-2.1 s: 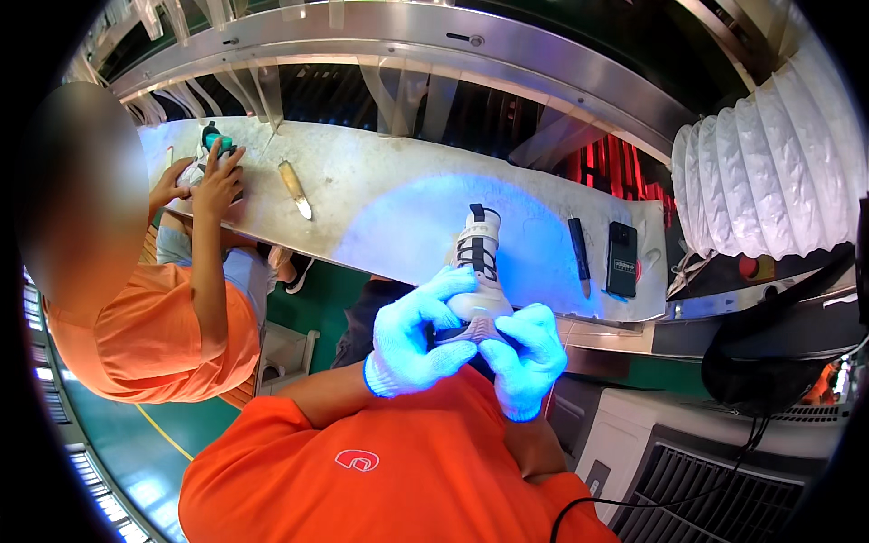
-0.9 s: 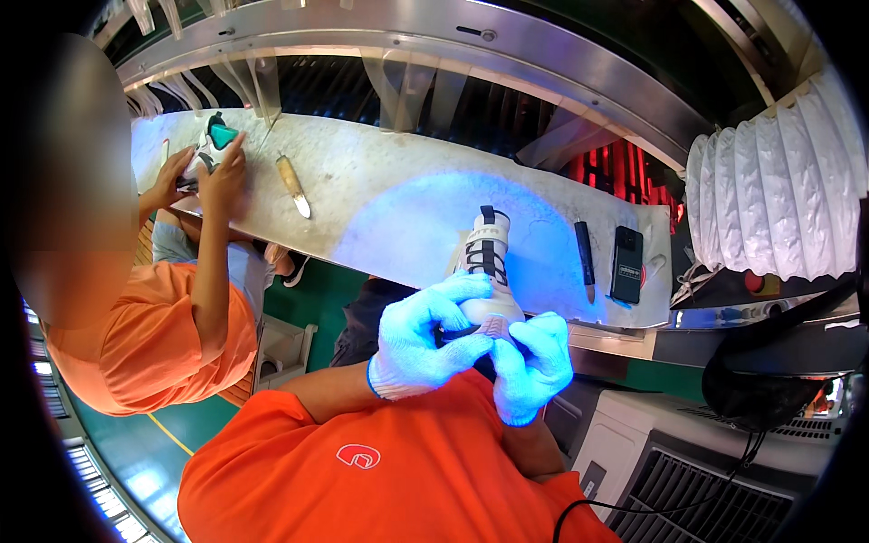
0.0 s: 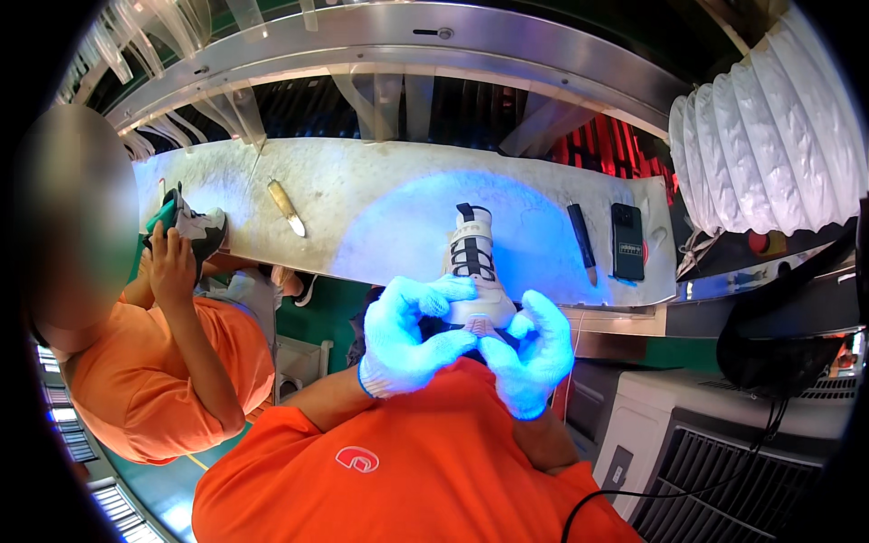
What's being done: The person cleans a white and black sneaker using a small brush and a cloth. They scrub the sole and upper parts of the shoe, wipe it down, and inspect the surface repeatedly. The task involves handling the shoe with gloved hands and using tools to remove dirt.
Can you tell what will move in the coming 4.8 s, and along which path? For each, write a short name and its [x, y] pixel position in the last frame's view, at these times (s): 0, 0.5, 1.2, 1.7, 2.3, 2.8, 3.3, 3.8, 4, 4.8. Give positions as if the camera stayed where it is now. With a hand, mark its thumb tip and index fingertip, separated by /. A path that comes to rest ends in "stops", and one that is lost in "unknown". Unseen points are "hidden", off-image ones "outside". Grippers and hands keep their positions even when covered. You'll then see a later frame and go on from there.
white and black sneaker: [474, 274] [470, 273] [465, 277] [465, 278] [463, 275] [452, 271] [464, 260] [463, 267] [459, 267] [446, 259]
left hand: [470, 341]/[442, 305] [467, 339]/[471, 292] [457, 329]/[457, 283] [452, 343]/[451, 285] [441, 344]/[443, 285] [439, 321]/[433, 281] [441, 321]/[443, 275] [428, 315]/[431, 264] [423, 312]/[429, 261] [418, 314]/[415, 262]
right hand: [478, 332]/[521, 297] [469, 336]/[515, 296] [448, 332]/[495, 283] [441, 330]/[485, 282] [433, 328]/[476, 294] [416, 325]/[456, 292] [418, 315]/[464, 282] [431, 323]/[473, 290] [430, 319]/[469, 288] [407, 306]/[444, 255]

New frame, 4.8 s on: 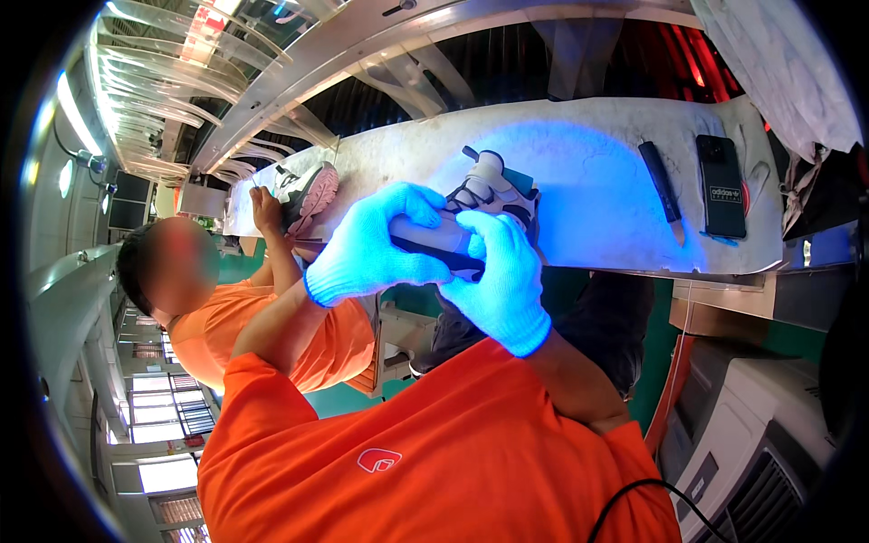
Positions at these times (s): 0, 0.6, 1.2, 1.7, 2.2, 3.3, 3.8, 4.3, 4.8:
white and black sneaker: [470, 221] [476, 215] [474, 209] [469, 207] [474, 200] [467, 206] stops
left hand: [440, 280]/[433, 228] [437, 245]/[434, 202] [428, 252]/[425, 207] [442, 257]/[431, 186] [458, 254]/[441, 189] [437, 190]/[433, 182] [443, 245]/[449, 206] [448, 244]/[454, 201] [455, 243]/[452, 210]
right hand: [438, 273]/[461, 217] [454, 283]/[485, 264] [461, 265]/[489, 238] [450, 257]/[483, 208] [452, 249]/[483, 198] [471, 255]/[495, 236] [471, 260]/[492, 238] [474, 253]/[493, 232] [474, 256]/[494, 225]

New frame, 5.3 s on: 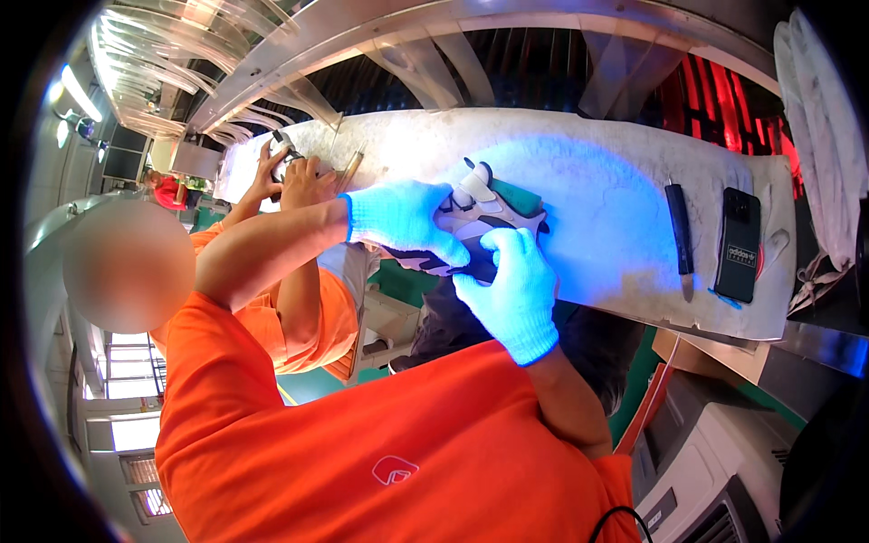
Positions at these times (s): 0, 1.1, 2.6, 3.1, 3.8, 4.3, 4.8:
white and black sneaker: [468, 225] [473, 263] [482, 312] [462, 312] [512, 334] [518, 341] [530, 327]
left hand: [466, 261]/[441, 210] [451, 313]/[473, 223] [482, 382]/[466, 334] [438, 393]/[430, 378] [492, 419]/[487, 377] [511, 414]/[523, 377] [517, 427]/[538, 386]
right hand: [463, 275]/[488, 242] [520, 301]/[578, 245] [437, 373]/[476, 314] [405, 385]/[447, 320] [480, 409]/[502, 371] [490, 435]/[536, 384] [533, 410]/[543, 389]

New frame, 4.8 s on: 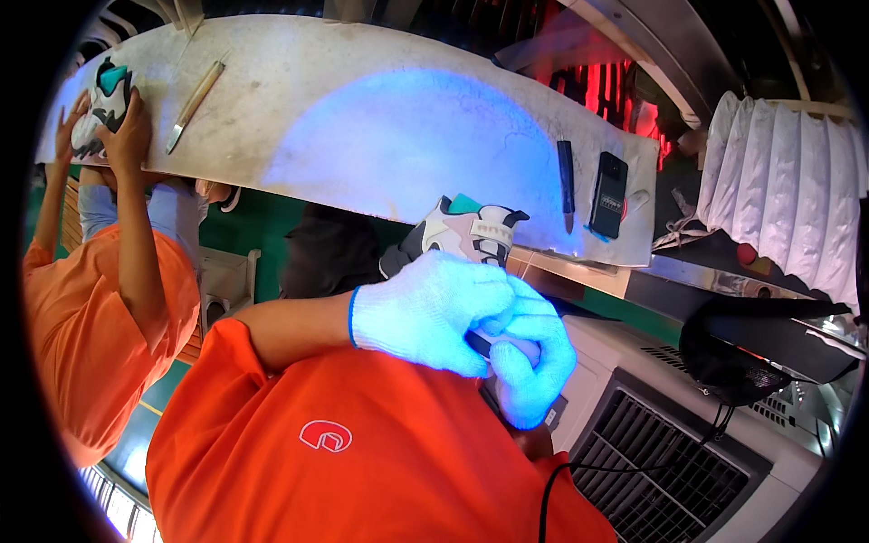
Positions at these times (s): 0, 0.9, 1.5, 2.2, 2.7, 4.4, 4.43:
white and black sneaker: [468, 265] [462, 265] [480, 257] [448, 186] [446, 194] [495, 165] [497, 167]
left hand: [480, 364]/[486, 321] [447, 325]/[422, 285] [478, 335]/[472, 280] [460, 254]/[477, 213] [420, 237]/[434, 200] [442, 197]/[488, 124] [450, 202]/[491, 125]
right hand: [495, 344]/[503, 322] [448, 350]/[489, 284] [491, 343]/[509, 302] [461, 257]/[474, 204] [460, 252]/[478, 199] [494, 142]/[489, 134] [497, 142]/[489, 130]

